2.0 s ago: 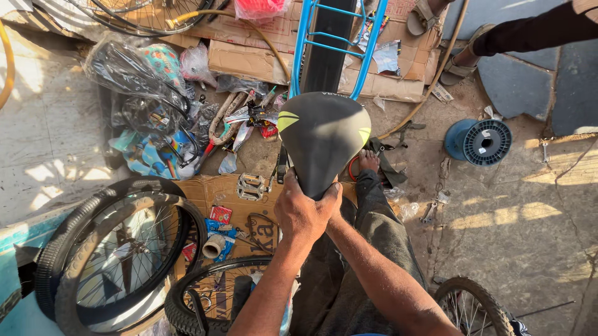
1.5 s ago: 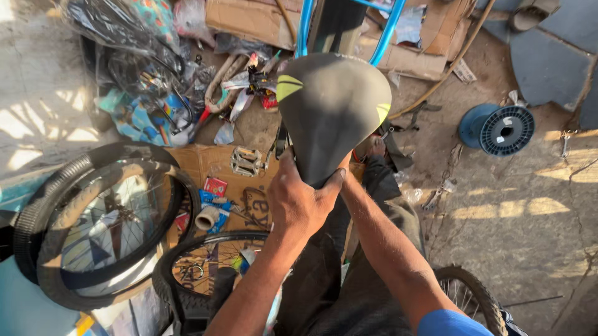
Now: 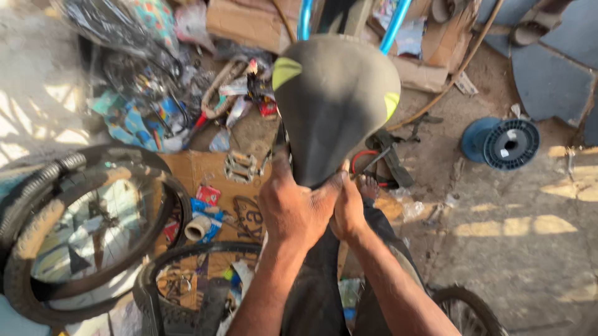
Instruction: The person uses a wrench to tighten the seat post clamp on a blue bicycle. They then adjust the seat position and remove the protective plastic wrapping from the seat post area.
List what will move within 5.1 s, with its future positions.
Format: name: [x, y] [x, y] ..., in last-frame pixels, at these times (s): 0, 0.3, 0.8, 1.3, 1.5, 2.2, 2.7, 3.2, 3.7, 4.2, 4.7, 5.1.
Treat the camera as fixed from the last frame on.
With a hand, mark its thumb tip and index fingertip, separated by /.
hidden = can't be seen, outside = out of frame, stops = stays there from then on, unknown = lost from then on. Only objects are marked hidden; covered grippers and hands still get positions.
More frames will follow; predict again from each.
blue bicycle with black saddle: [332, 107] [324, 117] [320, 120] [322, 124] [320, 112] [316, 126] [314, 123] [316, 121] [318, 124] [322, 120] stops
right hand: [341, 174]/[322, 169] [344, 154]/[323, 158] [315, 173]/[311, 164] [325, 183]/[309, 182] [337, 172]/[310, 173] [331, 159]/[319, 149] [339, 151]/[320, 155] [333, 156]/[319, 155] [325, 165]/[312, 161] [321, 172]/[314, 169] [345, 160]/[323, 161] [335, 150]/[321, 148]

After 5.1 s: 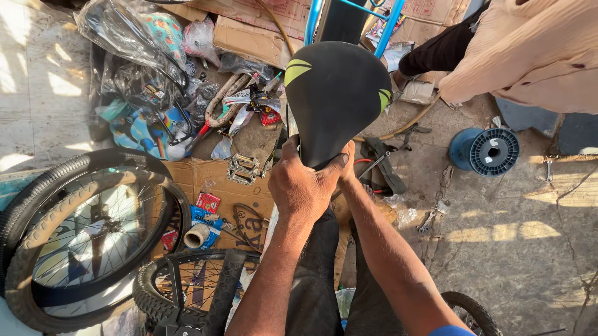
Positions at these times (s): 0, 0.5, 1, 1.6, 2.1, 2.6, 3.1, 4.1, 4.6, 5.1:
blue bicycle with black saddle: [334, 103] [334, 105] [335, 101] [334, 104] [318, 105] [320, 105] [321, 109] [331, 121] [333, 132] [347, 143]
silver wrench: hidden hidden hidden hidden [330, 40] [320, 20] [318, 28] [336, 40] [260, 164] [316, 157]
left hand: [344, 157]/[305, 140] [344, 159]/[307, 141] [343, 157]/[309, 139] [345, 159]/[308, 142] [332, 162]/[299, 147] [341, 158]/[306, 149] [337, 160]/[303, 147] [353, 164]/[316, 151] [280, 150]/[269, 131] [324, 164]/[311, 145]
right hand: [338, 135]/[324, 134] [329, 143]/[321, 139] [337, 140]/[324, 131] [345, 150]/[327, 145] [350, 57]/[353, 42] [331, 31]/[343, 48] [333, 38]/[345, 53] [343, 49]/[351, 62] [319, 162]/[318, 157] [312, 81]/[318, 70]

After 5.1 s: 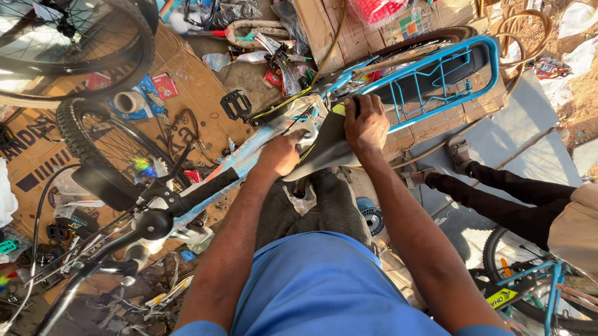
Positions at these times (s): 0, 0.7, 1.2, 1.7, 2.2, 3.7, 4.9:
left hand: [297, 144]/[301, 127] [315, 144]/[324, 132] [303, 146]/[318, 134] [309, 129]/[320, 122] [307, 129]/[316, 123] [319, 129]/[321, 123] [291, 153]/[293, 146]

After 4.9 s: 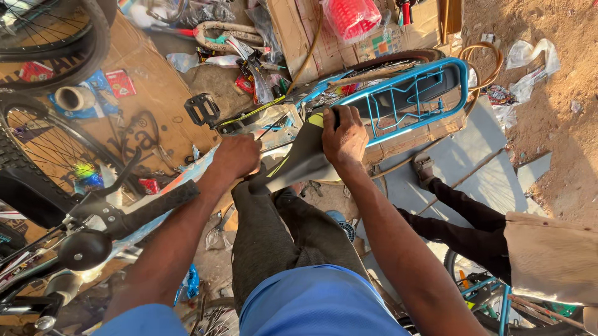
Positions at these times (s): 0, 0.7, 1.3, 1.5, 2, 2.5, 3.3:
blue bicycle with black saddle: [301, 157] [298, 155] [298, 164] [300, 160] [295, 157] [211, 233] [185, 234]
silver wrench: hidden hidden hidden hidden [247, 124] [237, 200] [119, 194]
left hand: [259, 156]/[261, 148] [263, 154]/[261, 145] [270, 153]/[263, 132] [270, 146]/[262, 128] [250, 134]/[242, 135] [233, 259]/[226, 247] outside
right hand: [328, 108]/[334, 108] [329, 109]/[335, 110] [328, 118]/[333, 116] [328, 116]/[335, 114] [328, 104]/[334, 103] [218, 220]/[214, 211] [99, 187]/[92, 185]

